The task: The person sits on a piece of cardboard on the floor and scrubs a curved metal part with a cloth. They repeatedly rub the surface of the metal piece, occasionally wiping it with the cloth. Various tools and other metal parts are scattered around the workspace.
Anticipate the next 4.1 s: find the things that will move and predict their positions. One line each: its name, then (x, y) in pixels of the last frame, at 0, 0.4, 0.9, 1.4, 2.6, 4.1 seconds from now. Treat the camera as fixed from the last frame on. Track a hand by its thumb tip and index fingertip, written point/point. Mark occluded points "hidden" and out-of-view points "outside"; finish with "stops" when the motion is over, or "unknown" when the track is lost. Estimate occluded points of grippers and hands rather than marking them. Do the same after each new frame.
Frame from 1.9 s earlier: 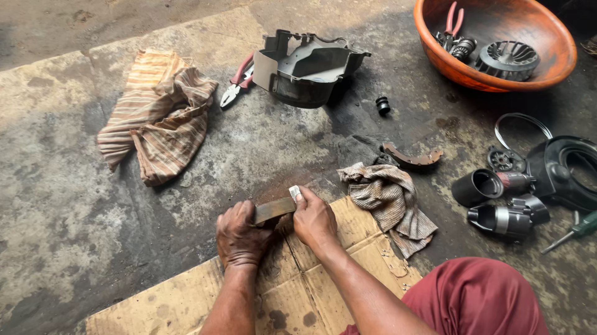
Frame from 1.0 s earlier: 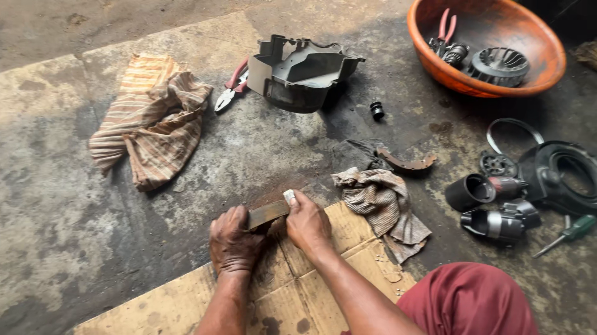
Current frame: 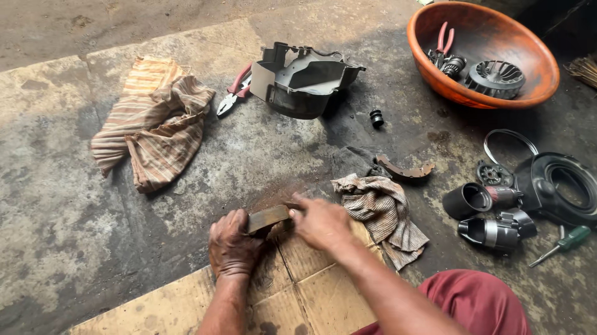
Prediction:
curved metal brake shoe: (267, 218) (271, 218) (272, 216) (241, 176) (281, 192) (306, 205)
small strip of sandpaper: (293, 205) (331, 206) stops
dirty off-white rag: (382, 213) (415, 178) (437, 185) (437, 185) (385, 165) (384, 163)
dark grey cloth: hidden (361, 175) (361, 175) (544, 69) (376, 141) (376, 141)
left hand: (272, 223)/(246, 225) (269, 223)/(249, 226) (270, 224)/(249, 224) (248, 190)/(229, 193) (295, 214)/(274, 207) (324, 227)/(300, 219)
right hand: (294, 217)/(298, 195) (429, 147)/(436, 129) (372, 190)/(384, 150) (591, 110)/(588, 76) (401, 126)/(386, 135) (371, 160)/(371, 145)

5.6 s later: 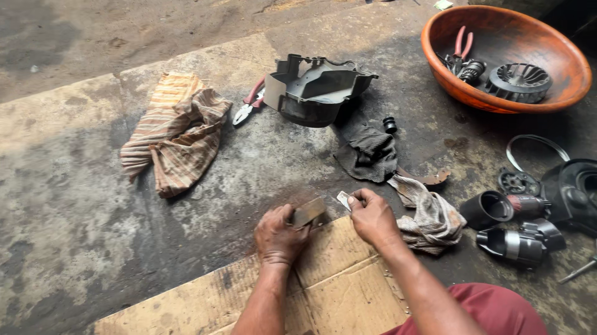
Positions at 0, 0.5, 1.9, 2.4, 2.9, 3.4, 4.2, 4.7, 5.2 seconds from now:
small strip of sandpaper: (344, 199) (333, 203) stops
left hand: (307, 218)/(298, 219) (299, 220)/(290, 219) (298, 222)/(288, 222) (297, 222)/(289, 222) stops
right hand: (347, 200)/(351, 203) (333, 205)/(335, 205) (329, 204)/(330, 210) (328, 205)/(330, 207) (329, 205)/(331, 206) (334, 205)/(336, 205) (329, 201)/(325, 203) (328, 204)/(325, 205) (328, 200)/(328, 207)

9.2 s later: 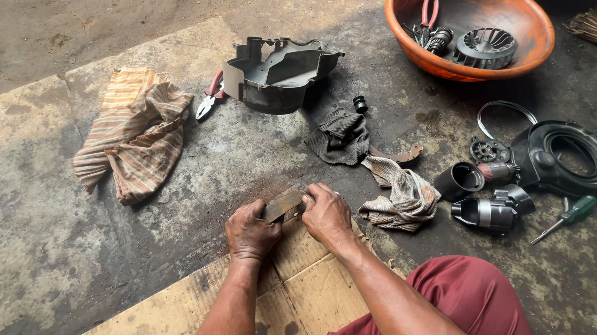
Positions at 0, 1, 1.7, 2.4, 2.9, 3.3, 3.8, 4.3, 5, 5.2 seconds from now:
small strip of sandpaper: (303, 194) (305, 191) (305, 192) (305, 192) (301, 193) (300, 190) (302, 190) (300, 189) (303, 192) (319, 177)
right hand: (307, 197)/(309, 199) (308, 197)/(311, 197) (310, 200)/(312, 199) (312, 196)/(311, 196) (306, 197)/(307, 195) (304, 194)/(306, 193) (302, 191)/(302, 188) (304, 193)/(303, 189) (303, 191)/(304, 191) (315, 179)/(317, 180)

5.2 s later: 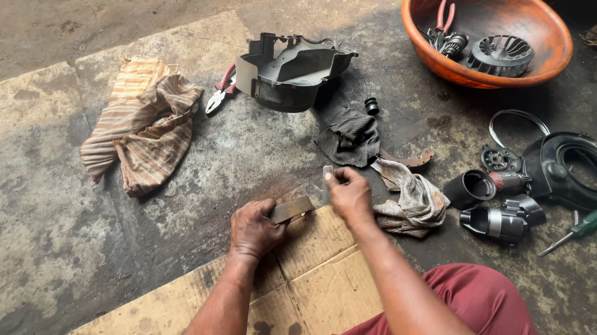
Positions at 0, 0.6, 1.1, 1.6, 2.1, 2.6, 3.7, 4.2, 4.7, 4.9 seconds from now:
curved metal brake shoe: (291, 208) (265, 219) (276, 216) (275, 216) (275, 214) (273, 208) (274, 207) (273, 214) (276, 216) (272, 210)
small strip of sandpaper: (327, 177) (304, 196) (300, 205) (303, 215) (303, 209) (298, 203) (298, 198) (296, 203) (302, 214) (297, 203)
left hand: (285, 216)/(276, 216) (266, 224)/(252, 229) (272, 222)/(261, 220) (271, 219)/(261, 217) (270, 224)/(260, 218) (270, 221)/(262, 208) (271, 221)/(261, 212) stops
right hand: (324, 179)/(326, 180) (313, 200)/(317, 183) (306, 214)/(305, 202) (299, 205)/(297, 194) (303, 213)/(300, 202) (303, 207)/(304, 210) (304, 205)/(303, 212) (300, 206)/(301, 206) (299, 205)/(304, 201) (303, 209)/(304, 206)

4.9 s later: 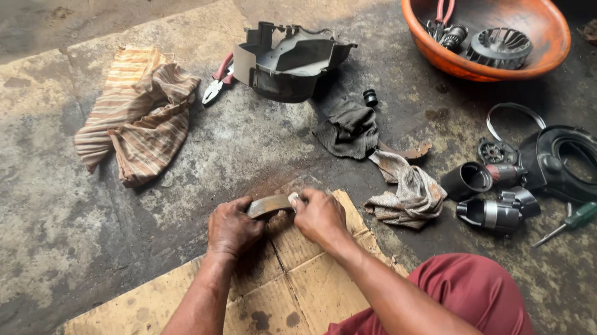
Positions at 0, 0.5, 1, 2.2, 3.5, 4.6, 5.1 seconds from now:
curved metal brake shoe: (269, 205) (270, 207) (267, 207) (280, 211) stops
small strip of sandpaper: (294, 198) (294, 195) (288, 194) (309, 186) (302, 193) (290, 193) (292, 189)
left hand: (266, 215)/(256, 210) (267, 218)/(259, 211) (267, 218)/(257, 210) (275, 231)/(267, 218) (270, 234)/(265, 232) stops
right hand: (300, 204)/(300, 201) (300, 207)/(301, 208) (292, 198)/(295, 192) (314, 186)/(308, 187) (305, 199)/(295, 198) (295, 198)/(282, 198) (290, 201)/(276, 201)

